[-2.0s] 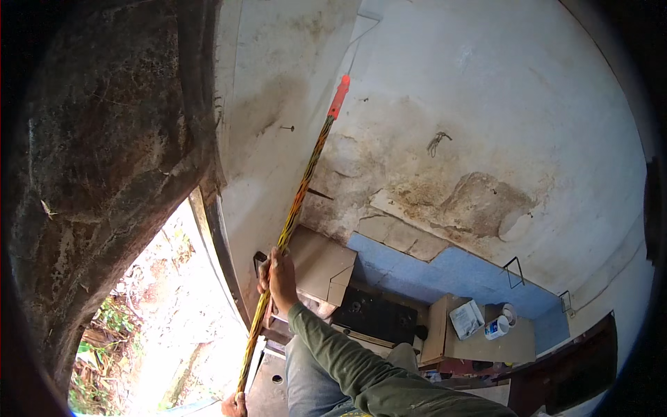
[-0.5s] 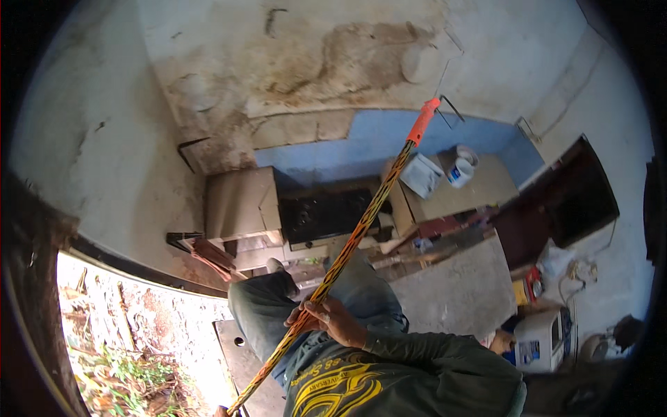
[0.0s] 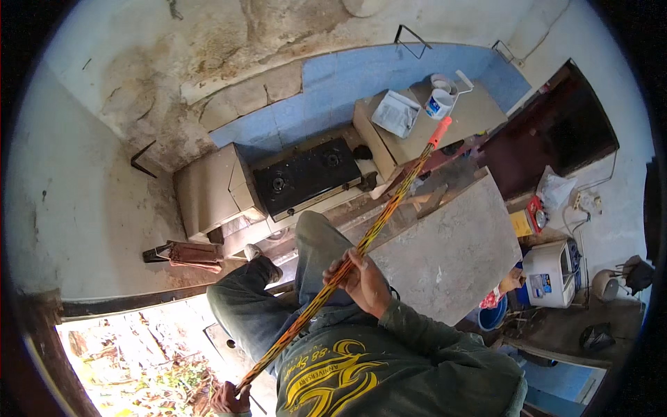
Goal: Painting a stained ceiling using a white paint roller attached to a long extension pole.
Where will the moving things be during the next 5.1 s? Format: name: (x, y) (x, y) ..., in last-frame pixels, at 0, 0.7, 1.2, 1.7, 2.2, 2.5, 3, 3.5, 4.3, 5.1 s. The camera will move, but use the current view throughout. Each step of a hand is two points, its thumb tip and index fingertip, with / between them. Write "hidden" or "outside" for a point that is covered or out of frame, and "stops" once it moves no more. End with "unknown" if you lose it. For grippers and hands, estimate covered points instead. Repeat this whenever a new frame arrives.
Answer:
paint roller on yellow patterned extension pole: (377, 224) (364, 197) (378, 195) (381, 189) (374, 193) (371, 196) (372, 197) (366, 204) (362, 200) (362, 198)
left hand: (244, 389)/(231, 384) (293, 354)/(287, 333) (337, 306)/(332, 280) (353, 280)/(345, 260) (330, 301)/(326, 284) (312, 326)/(310, 305) (329, 307)/(324, 288) (301, 344)/(297, 323) (303, 327)/(300, 308) (311, 324)/(309, 297)
right hand: (355, 251)/(347, 261) (367, 185)/(358, 188) (378, 183)/(374, 187) (381, 177)/(379, 177) (371, 189)/(370, 189) (363, 205)/(361, 204) (373, 188)/(370, 191) (358, 213)/(356, 216) (357, 204)/(353, 209) (362, 189)/(359, 196)

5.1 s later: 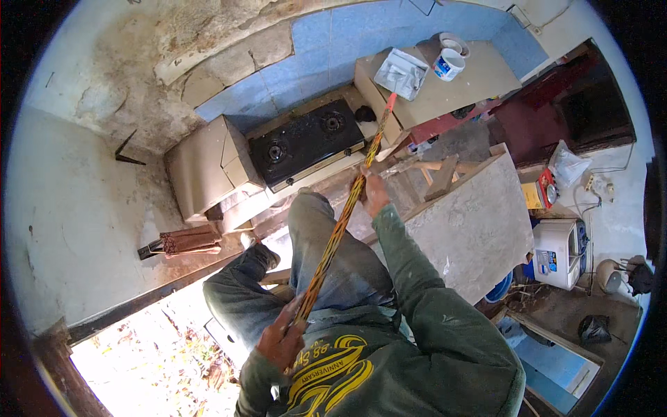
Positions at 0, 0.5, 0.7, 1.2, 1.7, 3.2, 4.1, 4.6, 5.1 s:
paint roller on yellow patterned extension pole: (360, 183) (353, 194) (344, 204) (289, 270) (209, 219) (121, 248) (101, 263) (118, 257) (79, 271)
left hand: (303, 334)/(301, 305) (281, 381)/(266, 349) (262, 380)/(255, 365) (240, 382)/(237, 377) (261, 375)/(262, 375) (269, 370)/(269, 371) (254, 381)/(258, 383) (267, 374)/(268, 372) (241, 384)/(245, 386)
right hand: (361, 167)/(357, 173) (364, 166)/(358, 172) (361, 170)/(354, 174) (304, 229)/(299, 234) (176, 320)/(178, 312) (114, 304)/(121, 298) (99, 302)/(110, 293) (110, 305)/(117, 292) (81, 302)/(88, 292)

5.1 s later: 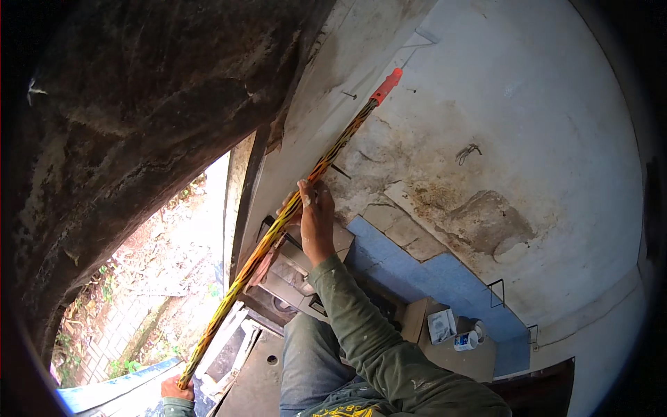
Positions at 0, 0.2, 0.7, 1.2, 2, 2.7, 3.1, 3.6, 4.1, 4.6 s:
paint roller on yellow patterned extension pole: (316, 173) (324, 172) (346, 145) (363, 115) (341, 179) (315, 232) (352, 200) (356, 197) (331, 223) (385, 164)
left hand: (187, 381)/(184, 386) (191, 380)/(189, 383) (208, 368)/(201, 366) (213, 355)/(206, 360) (219, 389)/(214, 391) (206, 410)/(205, 410) (225, 398)/(225, 396) (231, 396)/(230, 391) (218, 413)/(216, 408) (254, 375)/(248, 374)
right hand: (307, 183)/(299, 187) (311, 184)/(309, 185) (338, 151)/(329, 155) (368, 101)/(354, 104) (333, 189)/(324, 199) (308, 245)/(300, 249) (347, 212)/(336, 215) (354, 210)/(337, 209) (327, 243)/(314, 241) (361, 232)/(345, 211)

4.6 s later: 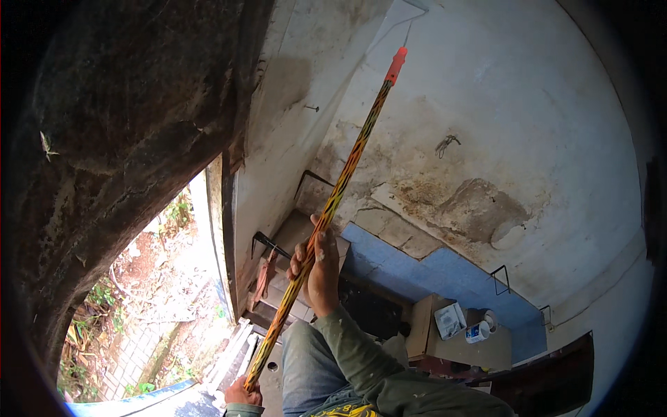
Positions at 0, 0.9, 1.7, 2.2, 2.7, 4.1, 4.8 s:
paint roller on yellow patterned extension pole: (349, 167) (348, 176) (389, 105) (380, 104) (359, 142) (413, 58) (375, 142)
left hand: (255, 383)/(250, 382) (259, 388)/(257, 383) (281, 324)/(283, 326) (271, 334)/(276, 336) (255, 373)/(262, 381) (297, 288)/(299, 298) (271, 391)/(262, 394)
right hand: (326, 233)/(313, 216) (311, 275)/(298, 265) (382, 118)/(359, 119) (374, 122)/(353, 121) (327, 220)/(311, 223) (397, 59)/(385, 69) (334, 247)/(324, 250)

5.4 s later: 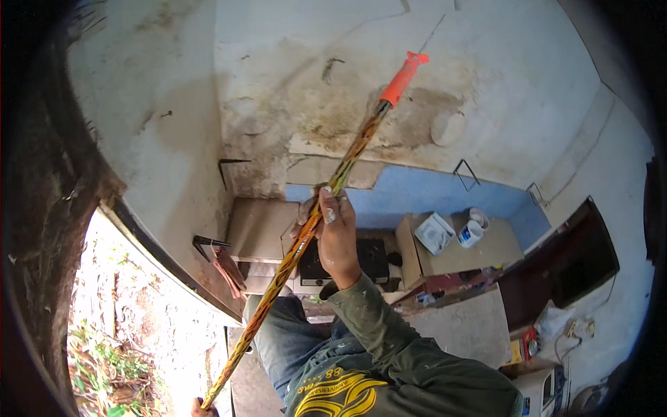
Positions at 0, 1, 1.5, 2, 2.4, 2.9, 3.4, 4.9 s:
paint roller on yellow patterned extension pole: (310, 227) (409, 293) (412, 283) (418, 271) (423, 268) (419, 266) (417, 267) (408, 272)
left hand: (206, 401)/(203, 398) (286, 368)/(274, 368) (331, 364)/(320, 354) (338, 360)/(332, 348) (360, 338)/(353, 330) (369, 328)/(361, 321) (365, 332)/(358, 326) (298, 364)/(311, 346)
right hand: (329, 190)/(316, 195) (417, 283)/(408, 284) (404, 285)/(397, 289) (411, 272)/(406, 275) (407, 278)/(403, 280) (406, 275)/(402, 278) (404, 276)/(401, 279) (394, 282)/(386, 287)

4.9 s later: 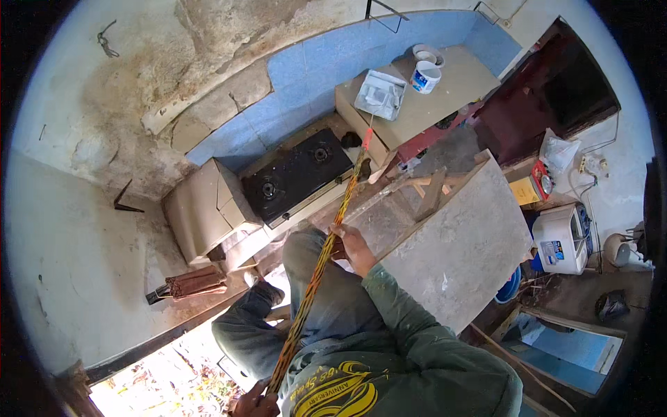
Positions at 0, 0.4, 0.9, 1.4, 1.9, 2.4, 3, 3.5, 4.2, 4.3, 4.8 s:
paint roller on yellow patterned extension pole: (344, 206) (344, 197) (338, 207) (340, 210) (344, 205) (320, 266) (338, 262) (261, 233) (174, 315) (175, 319) (147, 322)
left hand: (271, 399)/(271, 377) (297, 359)/(298, 346) (270, 388)/(272, 372) (278, 399)/(277, 384) (295, 372)/(283, 360) (262, 410)/(255, 403) (251, 384)/(249, 383) (277, 384)/(269, 382) (306, 409)/(304, 409) (305, 409)/(304, 409) (285, 412)/(289, 408)
right hand: (336, 221)/(331, 229) (347, 191)/(342, 200) (334, 212)/(331, 223) (337, 221)/(335, 230) (347, 192)/(343, 199) (346, 206)/(340, 211) (350, 240)/(347, 241) (221, 322)/(225, 313) (194, 385)/(194, 373) (193, 384)/(193, 373) (164, 362)/(165, 350)

